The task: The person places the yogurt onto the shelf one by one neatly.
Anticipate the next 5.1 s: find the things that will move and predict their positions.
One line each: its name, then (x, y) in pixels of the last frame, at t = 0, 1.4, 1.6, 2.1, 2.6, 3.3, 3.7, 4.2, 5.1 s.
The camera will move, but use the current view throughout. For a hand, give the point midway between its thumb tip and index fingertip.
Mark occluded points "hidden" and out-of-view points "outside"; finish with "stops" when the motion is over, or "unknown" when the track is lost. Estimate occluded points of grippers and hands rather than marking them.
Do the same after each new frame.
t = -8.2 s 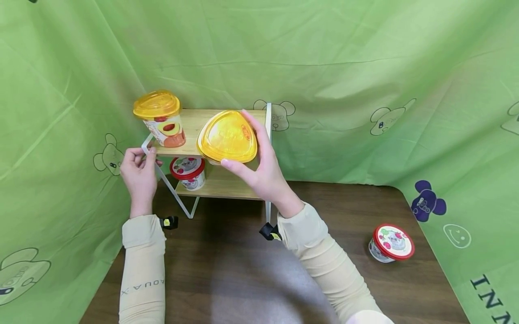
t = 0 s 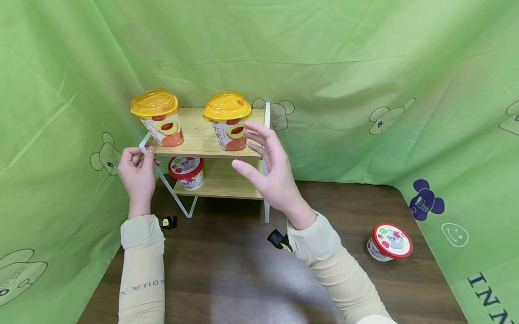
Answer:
right hand: (245, 143) (245, 164) (246, 167) (249, 174) (252, 178) (260, 184) (268, 186) (277, 188) (294, 188)

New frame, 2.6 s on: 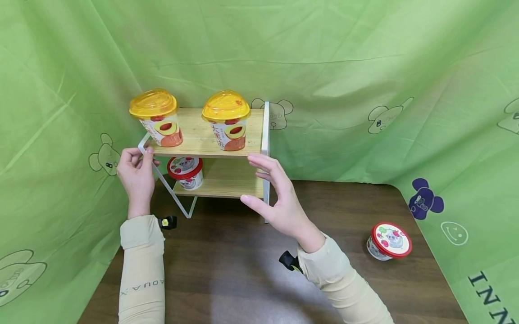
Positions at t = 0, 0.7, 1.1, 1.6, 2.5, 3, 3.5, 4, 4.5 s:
right hand: (251, 178) (258, 184) (266, 186) (276, 188) (293, 187) (303, 189) (315, 188) (327, 190) (339, 193)

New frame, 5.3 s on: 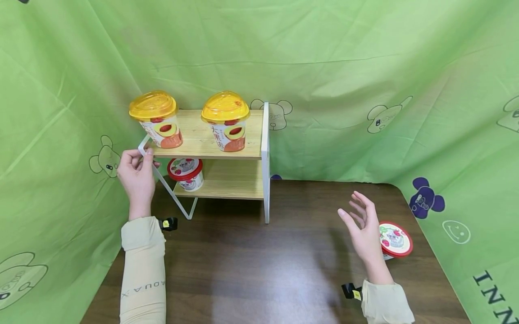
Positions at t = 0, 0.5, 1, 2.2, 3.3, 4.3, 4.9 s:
right hand: (355, 202) (364, 209) (371, 210) (396, 217) (403, 234) (400, 239) (400, 238)

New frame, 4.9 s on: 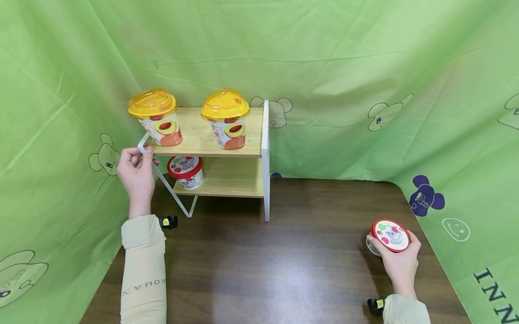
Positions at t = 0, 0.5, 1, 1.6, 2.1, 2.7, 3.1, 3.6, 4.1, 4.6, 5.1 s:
white yogurt cup with red lid: (388, 238) (387, 235) (384, 233) (380, 232) (374, 228) (370, 225) (365, 224) (356, 223) (347, 225) (339, 223) (333, 223)
right hand: (400, 236) (399, 234) (396, 233) (396, 230) (389, 228) (382, 225) (377, 223) (365, 223) (357, 223) (348, 222) (340, 221)

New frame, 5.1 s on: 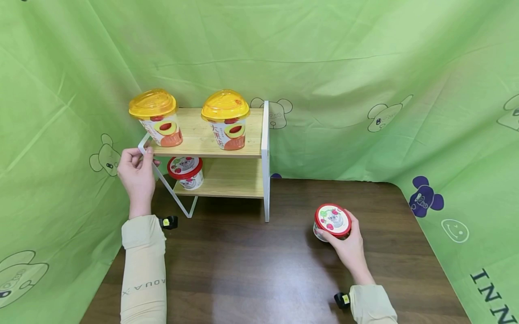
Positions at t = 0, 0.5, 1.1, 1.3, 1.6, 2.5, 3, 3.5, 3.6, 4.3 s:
white yogurt cup with red lid: (332, 223) (327, 221) (320, 221) (316, 221) (312, 221) (302, 221) (296, 220) (285, 220) (283, 219) (273, 218)
right hand: (340, 222) (334, 219) (328, 220) (325, 220) (321, 220) (309, 221) (303, 222) (291, 222) (289, 221) (280, 220)

